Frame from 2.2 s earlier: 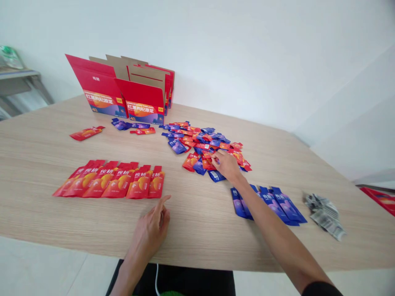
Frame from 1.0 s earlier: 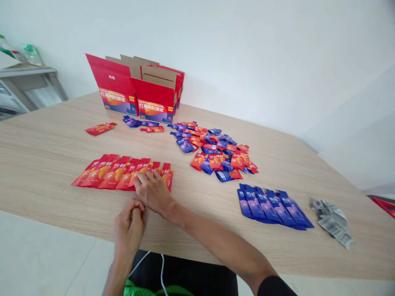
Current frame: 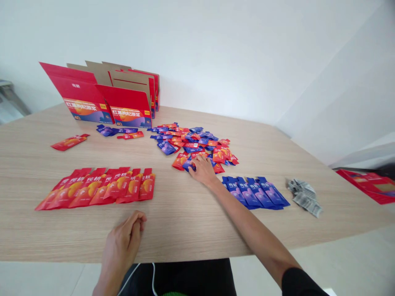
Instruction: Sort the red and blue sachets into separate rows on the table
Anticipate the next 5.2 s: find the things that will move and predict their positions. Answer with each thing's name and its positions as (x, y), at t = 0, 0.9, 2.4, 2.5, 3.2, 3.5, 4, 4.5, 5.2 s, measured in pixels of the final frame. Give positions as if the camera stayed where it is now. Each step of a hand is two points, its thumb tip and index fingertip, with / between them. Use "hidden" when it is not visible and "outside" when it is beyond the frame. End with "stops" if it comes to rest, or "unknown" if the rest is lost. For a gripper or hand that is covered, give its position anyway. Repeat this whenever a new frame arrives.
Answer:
blue sachet: (189, 165) (199, 178) (219, 190) stops
blue sachet: (207, 171) (207, 171) (207, 171) (207, 171) (204, 171) (202, 172) (200, 191) (195, 195) (207, 189)
left hand: (138, 219)/(143, 224) (155, 220)/(158, 223) (200, 219)/(207, 221) (200, 219)/(207, 221) (198, 219)/(206, 221) (198, 220)/(207, 221) (189, 200)/(192, 195) (197, 195)/(187, 183) (203, 191)/(201, 183)
right hand: (189, 167)/(191, 164) (209, 184)/(203, 182) (225, 203)/(220, 197) (226, 203)/(220, 197) (202, 172)/(207, 169) (204, 173)/(202, 174) (211, 202)/(209, 209) (204, 214)/(210, 235) (223, 216)/(220, 236)

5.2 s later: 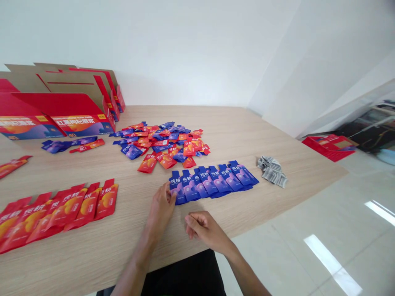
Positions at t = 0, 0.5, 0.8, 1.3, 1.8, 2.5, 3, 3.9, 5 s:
red sachet: (165, 160) (165, 160) (165, 160) (165, 160) (161, 165) (152, 166) (128, 192) (124, 193) (121, 198)
left hand: (173, 192)/(171, 183) (169, 200)/(171, 191) (168, 209)/(174, 199) (169, 212)/(175, 201) (169, 214)/(175, 202) (149, 224)/(155, 211) (108, 235)/(117, 224) (108, 236)/(118, 224) (102, 235)/(106, 219)
right hand: (185, 216)/(188, 236) (180, 160)/(179, 157) (178, 160)/(180, 157) (178, 158)/(179, 157) (167, 174)/(163, 166) (160, 169)/(161, 171) (136, 201)/(132, 200) (125, 211)/(120, 211) (148, 172)/(148, 169)

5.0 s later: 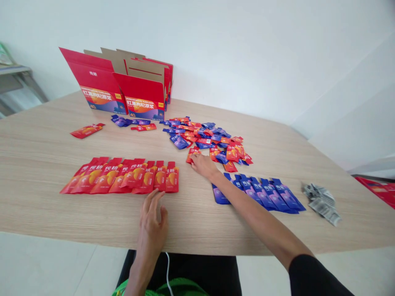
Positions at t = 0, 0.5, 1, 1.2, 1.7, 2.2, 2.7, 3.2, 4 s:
red sachet: (192, 155) (185, 156) (162, 175) (159, 173) (160, 174) stops
left hand: (161, 205)/(164, 193) (155, 205)/(160, 195) (155, 204)/(159, 193) (155, 204)/(160, 194) (156, 205)/(162, 196) (150, 202)/(162, 201) (168, 214)/(179, 215) stops
right hand: (193, 163)/(191, 161) (190, 161)/(186, 160) (163, 179)/(162, 177) (159, 184)/(157, 181) (160, 189)/(157, 183) (200, 156)/(196, 153) (222, 162)/(221, 157) (226, 168)/(229, 164) (232, 167)/(237, 163)

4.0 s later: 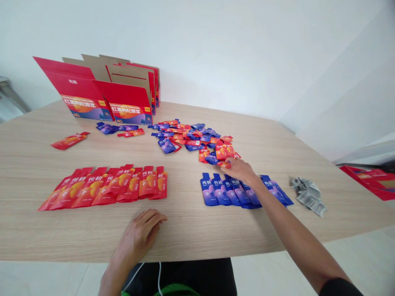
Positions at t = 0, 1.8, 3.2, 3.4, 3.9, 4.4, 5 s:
red sachet: (225, 164) (73, 181) hidden hidden hidden hidden hidden
left hand: (156, 221)/(167, 222) (99, 179)/(83, 178) (108, 204)/(112, 190) (108, 205)/(111, 190) (126, 222)/(132, 208) (154, 229)/(165, 213) (155, 230)/(166, 220)
right hand: (221, 167)/(226, 163) (198, 223)/(191, 216) (117, 184)/(119, 170) (117, 183)/(120, 169) (176, 158)/(176, 152) (201, 158)/(209, 153) (217, 154)/(219, 155)

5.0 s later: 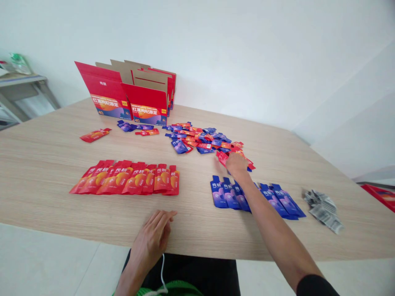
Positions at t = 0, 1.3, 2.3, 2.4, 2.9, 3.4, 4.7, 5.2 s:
red sachet: (222, 159) hidden (91, 175) (91, 175) (84, 181) stops
red sachet: hidden hidden hidden hidden hidden hidden (198, 162) (169, 214)
right hand: (228, 158)/(230, 159) (174, 231)/(170, 223) (184, 224)/(180, 218) (184, 224)/(180, 218) (204, 219)/(198, 224) (202, 154)/(198, 151) (207, 169)/(200, 176) (177, 190)/(175, 202)

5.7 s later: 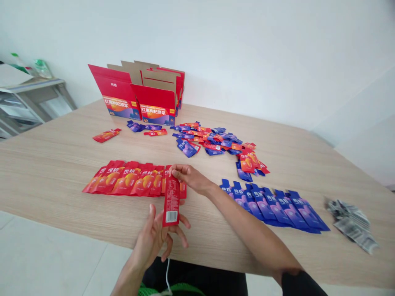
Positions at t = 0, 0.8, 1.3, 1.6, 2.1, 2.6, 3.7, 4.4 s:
red sachet: (172, 199) (172, 188) (156, 183) stops
red sachet: hidden hidden (195, 146) (195, 146) (195, 146) (197, 148) (211, 151) (212, 215)
left hand: (161, 204)/(183, 208) (164, 196)/(160, 194) (157, 197)/(146, 191) (155, 195)/(146, 188) (154, 194)/(145, 187) (184, 218)/(192, 217) (185, 212)/(190, 211) (210, 217)/(206, 220)
right hand: (169, 173)/(170, 177) (166, 174)/(167, 170) (157, 170)/(157, 167) (158, 170)/(157, 167) (157, 167)/(159, 166) (195, 150)/(195, 148) (217, 148)/(215, 153) (222, 244)/(218, 236)

